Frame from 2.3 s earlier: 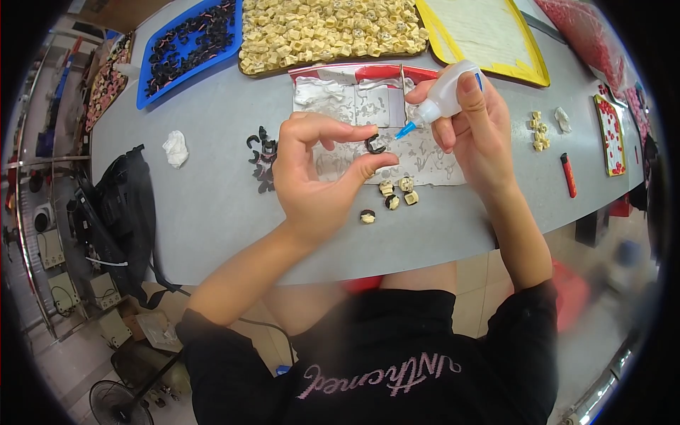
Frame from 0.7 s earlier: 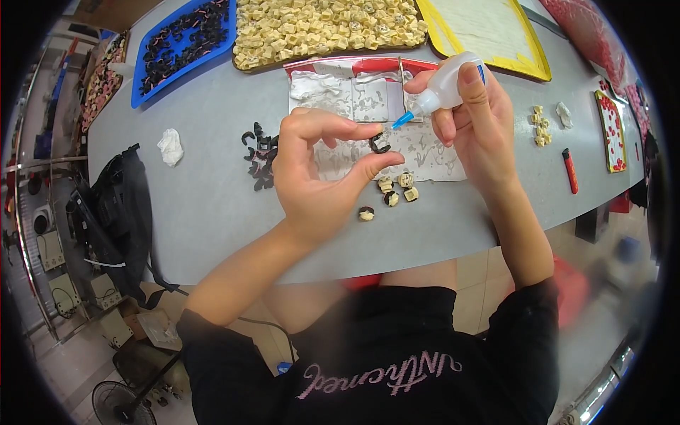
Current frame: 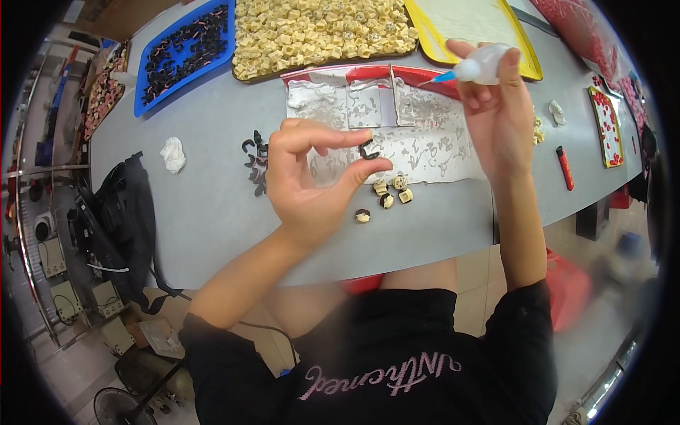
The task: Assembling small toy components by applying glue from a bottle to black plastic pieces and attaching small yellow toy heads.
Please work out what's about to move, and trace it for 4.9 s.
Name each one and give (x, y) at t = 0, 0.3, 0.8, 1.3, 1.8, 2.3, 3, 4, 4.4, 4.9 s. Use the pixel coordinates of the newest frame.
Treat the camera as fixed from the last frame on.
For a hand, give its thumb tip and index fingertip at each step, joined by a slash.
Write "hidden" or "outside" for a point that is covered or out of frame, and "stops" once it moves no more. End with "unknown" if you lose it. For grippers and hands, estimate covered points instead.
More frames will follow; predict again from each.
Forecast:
clear glue bottle with blue nozzle: (483, 66) (514, 90) (466, 152) (459, 152) stops
black curved plastic piece: (368, 150) (376, 181) (389, 177) (386, 179) (393, 208) (410, 233) (413, 222) (418, 230) hidden hidden
small yellow toy head: hidden hidden hidden hidden (539, 96) (439, 218) (429, 218) (427, 229) (428, 233) (435, 239)
left hand: (384, 164)/(335, 136) (393, 192)/(345, 173) (400, 190)/(369, 170) (396, 186)/(366, 169) (406, 211)/(376, 207) (418, 241)/(390, 233) (421, 233)/(398, 211) (423, 228)/(404, 226) (427, 230)/(410, 228) (432, 243)/(428, 229)
right hand: (524, 52)/(474, 52) (521, 96)/(514, 78) (466, 160)/(475, 139) (530, 100)/(539, 100) (541, 106)/(540, 96) (430, 231)/(448, 214) (428, 222)/(435, 212) (425, 236)/(406, 216) (426, 237)/(409, 219) (433, 241)/(416, 233)

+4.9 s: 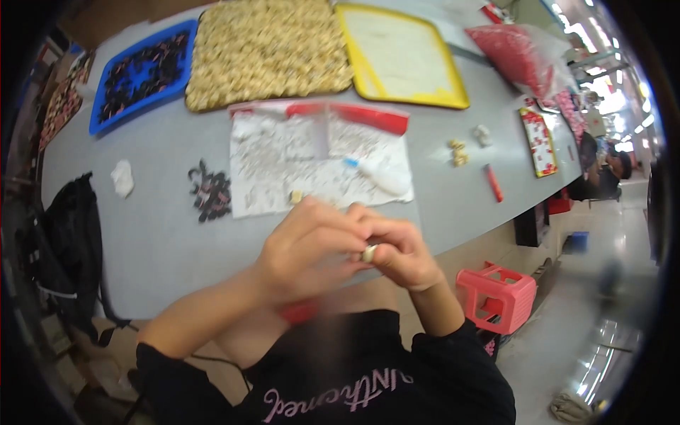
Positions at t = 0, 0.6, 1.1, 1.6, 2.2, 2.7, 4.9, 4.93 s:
black curved plastic piece: hidden hidden (341, 245) (333, 236) (322, 224) (334, 218) hidden hidden
small yellow toy head: (369, 254) (336, 229) (342, 250) (343, 257) (327, 216) (337, 213) (323, 194) (323, 194)
left hand: (367, 259)/(361, 244) (341, 238)/(328, 219) (345, 268)/(336, 247) (344, 280)/(339, 253) (329, 232)/(321, 205) (331, 227)/(340, 184) (322, 205)/(331, 183) (321, 205)/(330, 181)
right hand: (368, 256)/(351, 250) (338, 239)/(327, 235) (342, 264)/(334, 250) (344, 271)/(339, 256) (335, 219)/(327, 210) (331, 235)/(324, 202) (326, 208)/(316, 188) (325, 206)/(314, 185)

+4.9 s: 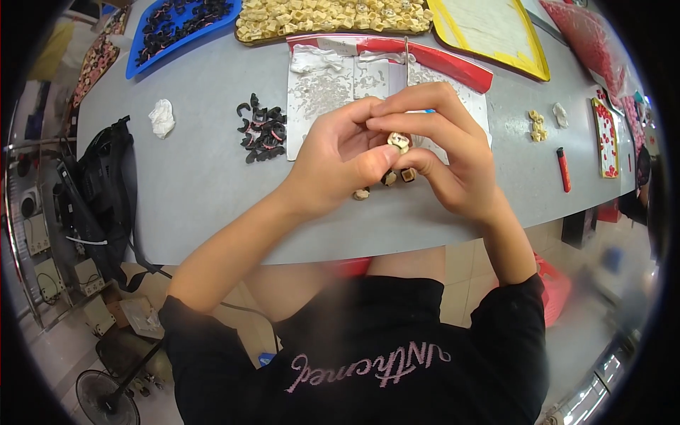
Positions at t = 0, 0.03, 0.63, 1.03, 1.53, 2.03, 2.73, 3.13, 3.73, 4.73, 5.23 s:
clear glue bottle with blue nozzle: (470, 134) (470, 134) (470, 134) (467, 133) (471, 143) (511, 142) (550, 117) (515, 16) (464, 49) (461, 54) (458, 55)
black curved plastic piece: hidden hidden (378, 163) (374, 170) (369, 178) stops
small yellow toy head: (398, 141) (399, 141) (386, 163) (379, 167) (369, 172) stops
black curved plastic piece: hidden hidden hidden hidden hidden hidden hidden (380, 88) (367, 101) (374, 100) (374, 100)
left hand: (397, 154)/(406, 131) (396, 153)/(405, 128) (368, 173)/(381, 152) (357, 157)/(370, 134) (356, 112)/(356, 104) (245, 105)/(250, 87) (294, 67)/(296, 51) (381, 103)/(378, 79) (379, 117)/(340, 85) (393, 119)/(342, 91) (393, 122)/(340, 91)
right hand: (397, 158)/(390, 132) (397, 157)/(389, 129) (468, 94)/(462, 66) (468, 152)/(481, 117) (467, 155)/(482, 130) (494, 146)/(516, 130) (562, 120)/(539, 96) (533, 16)/outside (486, 32)/(444, 41) (481, 35)/(444, 49) (478, 34)/(441, 51)

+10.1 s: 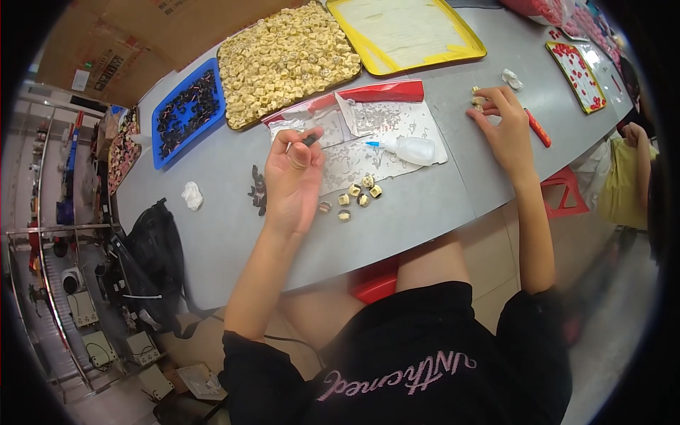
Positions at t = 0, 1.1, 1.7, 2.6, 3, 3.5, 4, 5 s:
black curved plastic piece: (309, 140) (381, 194) (383, 193) (384, 204) (386, 203) (401, 206) (399, 214) hidden
small yellow toy head: (477, 103) (404, 190) (393, 191) (393, 202) (393, 201) (402, 213) (401, 218) (356, 195)
left hand: (295, 150)/(295, 136) (390, 211)/(360, 188) (390, 207)/(366, 188) (391, 207)/(378, 201) (395, 209)/(376, 199) (394, 217)/(391, 204) (392, 220)/(391, 210) (376, 216)/(349, 191)
right hand: (476, 110)/(480, 99) (403, 204)/(409, 187) (400, 201)/(400, 185) (396, 205)/(377, 195) (390, 206)/(377, 198) (403, 224)/(388, 211) (402, 234)/(392, 223) (365, 211)/(363, 204)

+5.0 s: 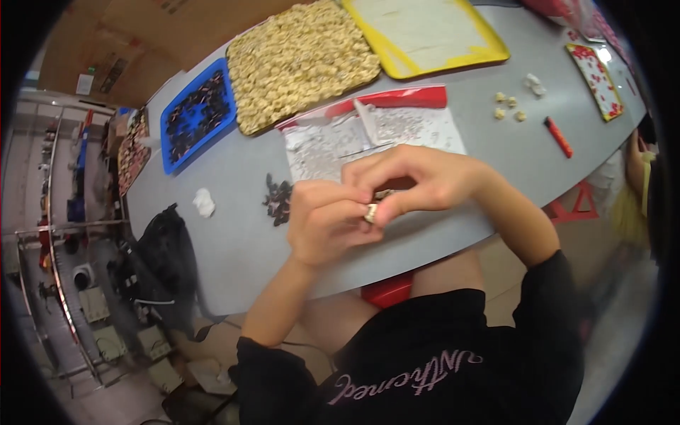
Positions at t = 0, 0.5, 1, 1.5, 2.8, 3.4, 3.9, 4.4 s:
black curved plastic piece: hidden hidden hidden hidden (370, 203) (356, 183) (355, 183) (352, 179)
small yellow toy head: (371, 212) (380, 229) (385, 236) (381, 231) (373, 196) (359, 179) stops
left hand: (391, 232)/(364, 209) (392, 240)/(374, 224) (396, 245)/(383, 232) (398, 243)/(379, 225) (385, 213)/(360, 187) (355, 185)/(357, 153) (353, 183)/(360, 160) (349, 184)/(356, 158)
right hand: (381, 232)/(379, 222) (387, 242)/(377, 235) (397, 259)/(386, 239) (398, 260)/(386, 238) (378, 203)/(358, 193) (368, 183)/(353, 170) (357, 182)/(353, 167) (356, 179)/(350, 162)

